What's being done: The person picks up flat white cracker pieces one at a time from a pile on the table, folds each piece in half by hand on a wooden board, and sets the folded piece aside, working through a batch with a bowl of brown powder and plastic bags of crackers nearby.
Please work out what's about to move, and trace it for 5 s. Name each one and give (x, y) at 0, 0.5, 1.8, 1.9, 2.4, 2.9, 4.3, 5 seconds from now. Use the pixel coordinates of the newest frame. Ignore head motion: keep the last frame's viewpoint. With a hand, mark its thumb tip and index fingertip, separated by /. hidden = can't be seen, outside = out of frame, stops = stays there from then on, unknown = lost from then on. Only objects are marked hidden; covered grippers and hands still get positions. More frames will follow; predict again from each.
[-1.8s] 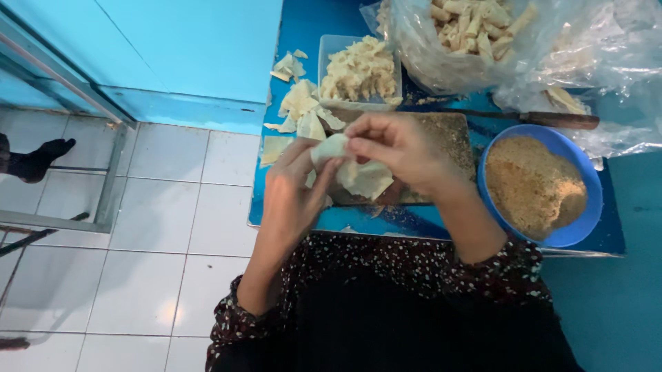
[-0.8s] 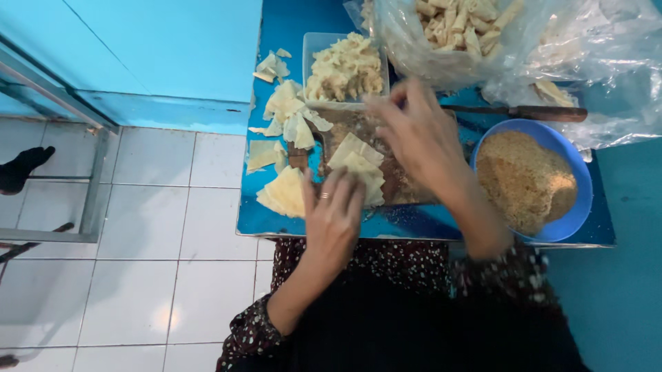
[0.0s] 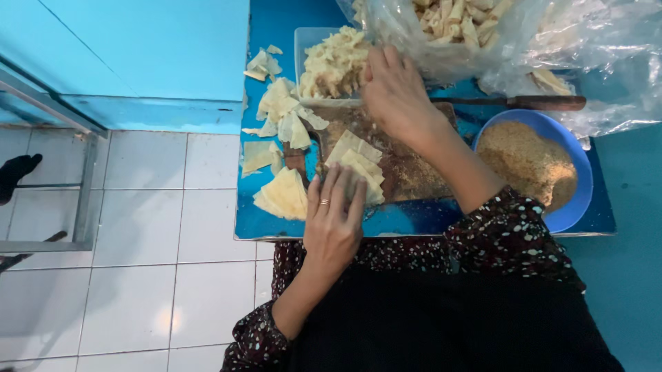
left hand: (353, 205)/(359, 178) (352, 205)/(359, 178) (354, 205)/(360, 178) (354, 204)/(360, 179) (351, 203)/(359, 178) (349, 202)/(357, 178) (335, 193)/(330, 193) (345, 191)/(343, 178)
right hand: (375, 99)/(377, 96) (371, 103)/(345, 92) (330, 110)/(318, 96) (330, 109)/(322, 99) (365, 114)/(342, 108) (374, 125)/(338, 107) (358, 196)/(362, 180) (383, 198)/(384, 185)

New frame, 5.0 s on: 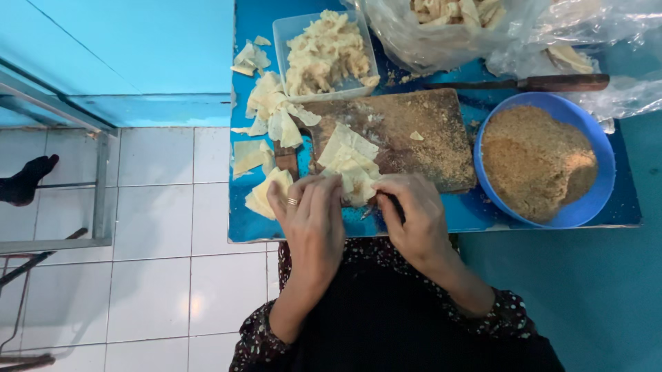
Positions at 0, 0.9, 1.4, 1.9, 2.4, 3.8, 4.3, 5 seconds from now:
left hand: (339, 189)/(336, 177) (340, 201)/(334, 191) (348, 188)/(338, 183) (343, 174)/(338, 168) (340, 177)/(341, 173) (343, 179)/(338, 178) (323, 189)/(311, 183) (329, 179)/(323, 179)
right hand: (379, 196)/(379, 183) (355, 191)/(365, 182) (362, 186)/(359, 178) (358, 176)/(358, 169) (357, 177)/(360, 166) unknown

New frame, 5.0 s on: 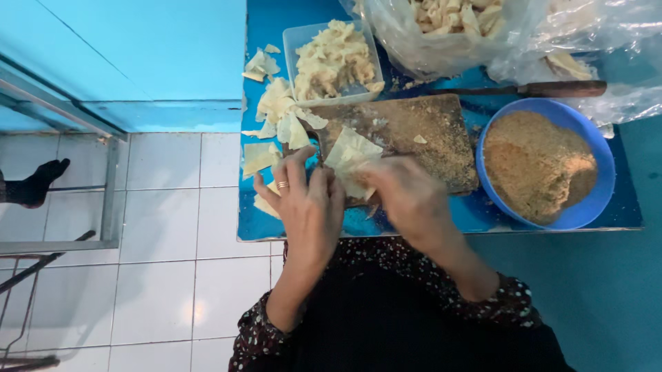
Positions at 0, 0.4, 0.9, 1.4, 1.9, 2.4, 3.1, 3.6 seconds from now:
left hand: (336, 180)/(330, 180) (332, 180)/(327, 172) (342, 178)/(337, 174) (352, 180)/(348, 170) (343, 198)/(345, 179) (353, 201)/(346, 195) stops
right hand: (379, 180)/(368, 166) (382, 180)/(379, 166) (374, 173)/(383, 168) (373, 179)/(376, 167) (376, 193)/(362, 168) (366, 193)/(362, 172) (370, 202)/(366, 187) (371, 202)/(372, 187)

